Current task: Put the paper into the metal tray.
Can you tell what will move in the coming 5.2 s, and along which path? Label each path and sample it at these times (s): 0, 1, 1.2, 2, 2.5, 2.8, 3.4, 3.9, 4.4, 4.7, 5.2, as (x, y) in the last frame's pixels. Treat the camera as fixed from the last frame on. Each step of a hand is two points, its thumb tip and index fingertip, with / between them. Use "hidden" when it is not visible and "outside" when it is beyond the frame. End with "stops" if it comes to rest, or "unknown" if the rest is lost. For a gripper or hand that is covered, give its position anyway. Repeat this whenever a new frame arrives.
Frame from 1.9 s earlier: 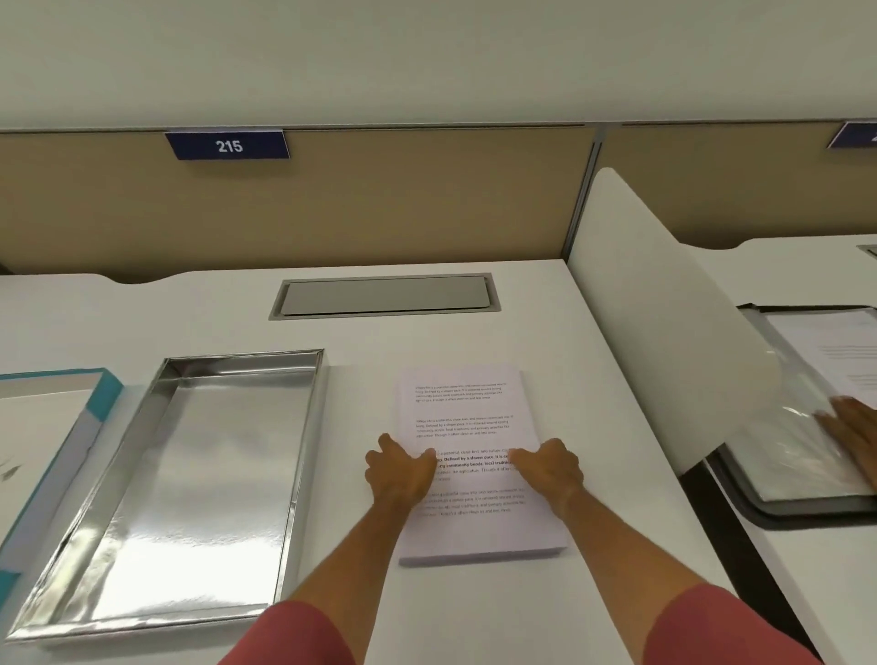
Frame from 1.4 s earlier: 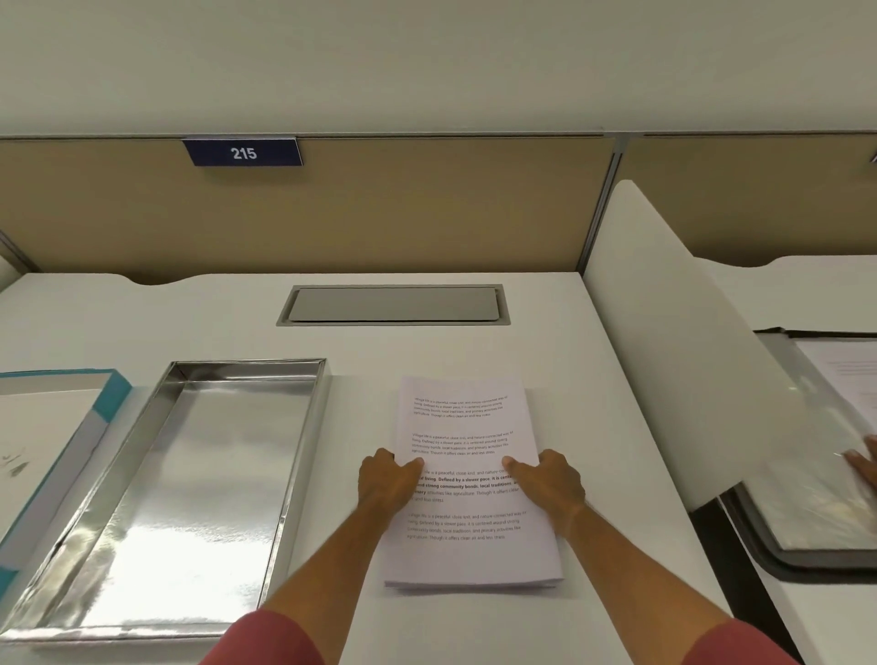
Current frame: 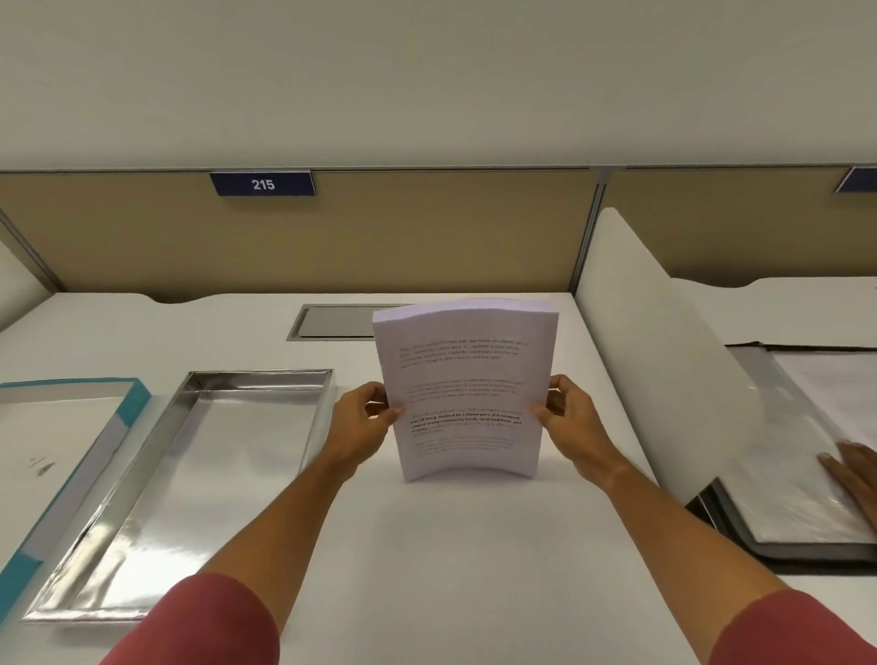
stack of printed paper: (467, 398) (471, 401) (473, 399) (471, 402) (418, 373) (328, 385) (208, 455) (219, 470) (216, 475) (217, 478) (212, 484)
left hand: (402, 401)/(399, 394) (397, 394)/(393, 385) (399, 394)/(395, 385) (399, 399)/(392, 392) (334, 373)/(329, 370) (240, 373)/(240, 371) (141, 433)/(122, 435) (165, 447)/(153, 453) (173, 445)/(163, 447) (172, 451)/(158, 445) (183, 462)/(175, 438)
right hand: (529, 403)/(529, 392) (533, 401)/(534, 387) (535, 407)/(536, 392) (533, 400)/(536, 390) (483, 351)/(482, 346) (397, 352)/(395, 347) (279, 419)/(280, 424) (277, 439)/(286, 441) (277, 447)/(278, 443) (279, 451)/(283, 446) (258, 466)/(251, 466)

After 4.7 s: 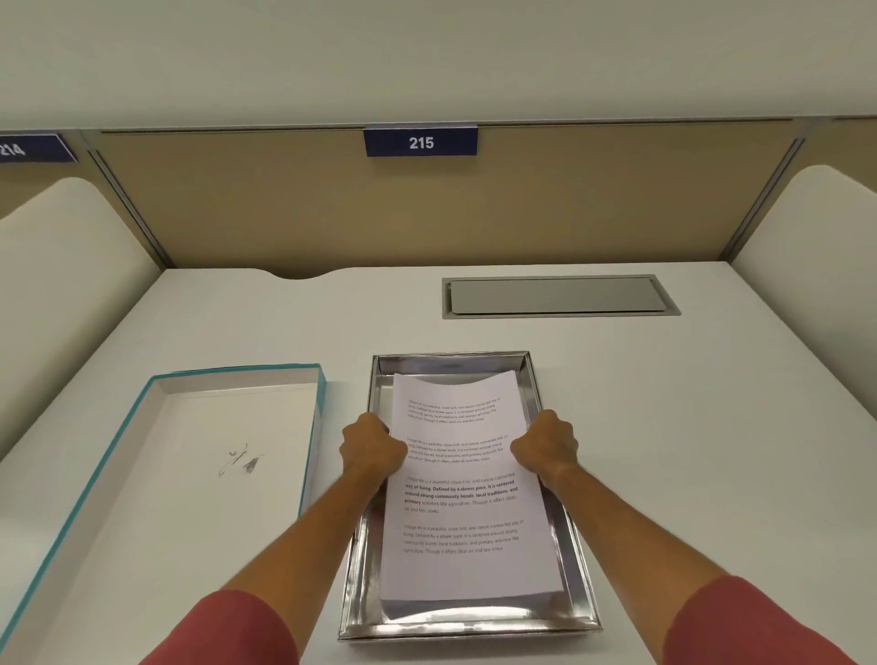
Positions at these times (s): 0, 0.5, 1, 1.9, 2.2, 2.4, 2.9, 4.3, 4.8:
left hand: (401, 445)/(389, 440) (418, 458)/(391, 430) (445, 600)/(402, 479) (463, 510)/(407, 454) (424, 424)/(398, 432) (395, 407)/(407, 427) (390, 406)/(412, 434) (374, 393)/(400, 406) (380, 393)/(400, 406)
right hand: (523, 445)/(527, 438) (511, 462)/(517, 463) (496, 599)/(517, 484) (483, 511)/(517, 457) (479, 470)/(515, 440) (491, 472)/(510, 448) (497, 478)/(517, 451) (478, 374)/(479, 383) (518, 390)/(493, 426)

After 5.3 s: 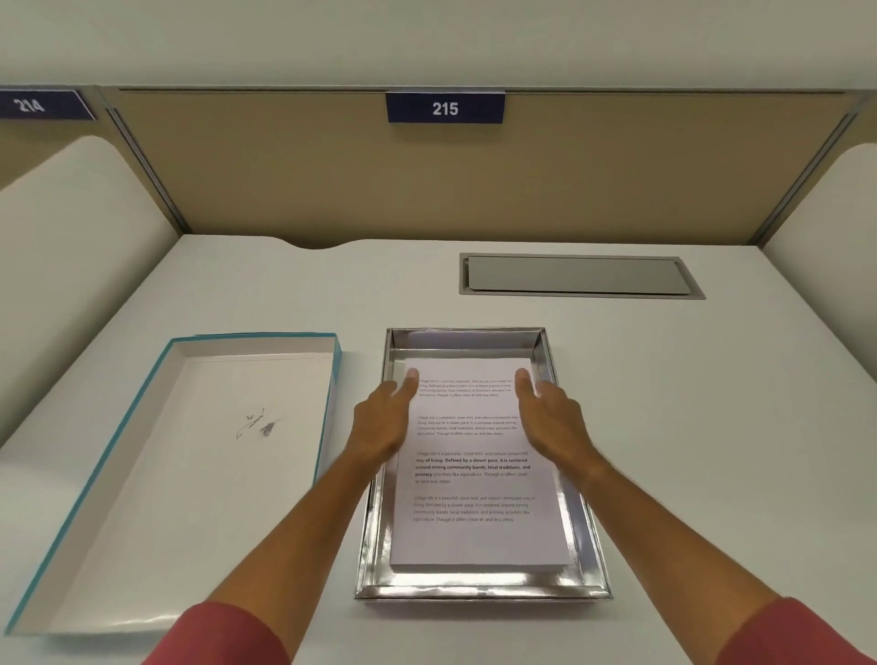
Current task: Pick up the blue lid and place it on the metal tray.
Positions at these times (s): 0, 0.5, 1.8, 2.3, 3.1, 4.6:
blue box lid with white panel: (212, 457) (212, 457) (247, 339) (303, 322) (393, 330) (475, 430)
left hand: (414, 371)/(412, 387) (360, 440)/(321, 390) (189, 256)/(184, 262) (164, 270)/(198, 277) (269, 330)/(272, 328) (376, 423)/(371, 434)
right hand: (520, 372)/(527, 388) (386, 433)/(419, 369) (347, 352)/(367, 329) (392, 350)/(379, 358) (489, 336)/(492, 341) (565, 420)/(573, 429)

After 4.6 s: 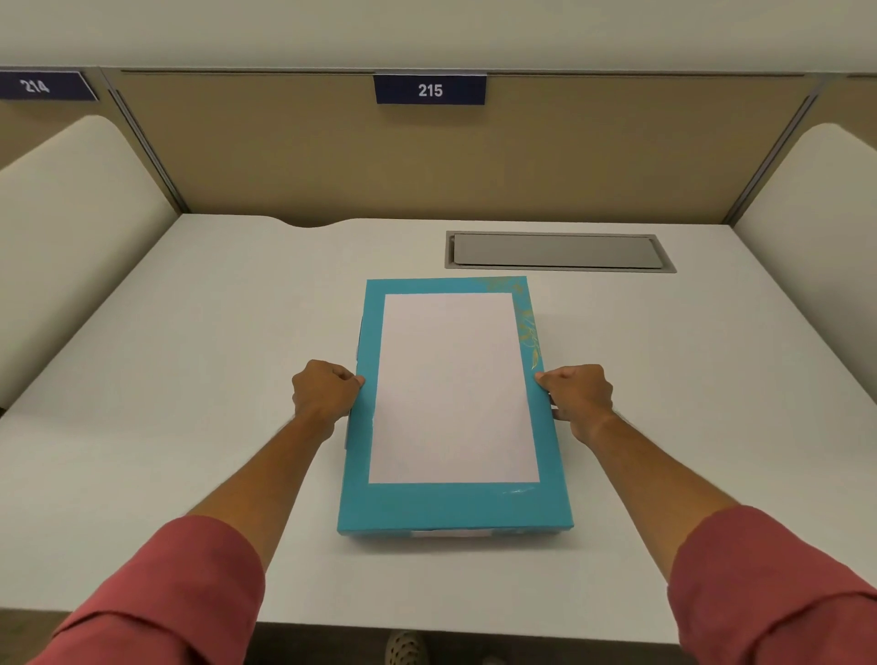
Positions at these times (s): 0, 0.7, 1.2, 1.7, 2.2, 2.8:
left hand: (361, 374)/(357, 384) (368, 376)/(358, 382) (364, 373)/(366, 383) (368, 370)/(362, 381) (364, 377)/(363, 379) (369, 369)/(357, 359)

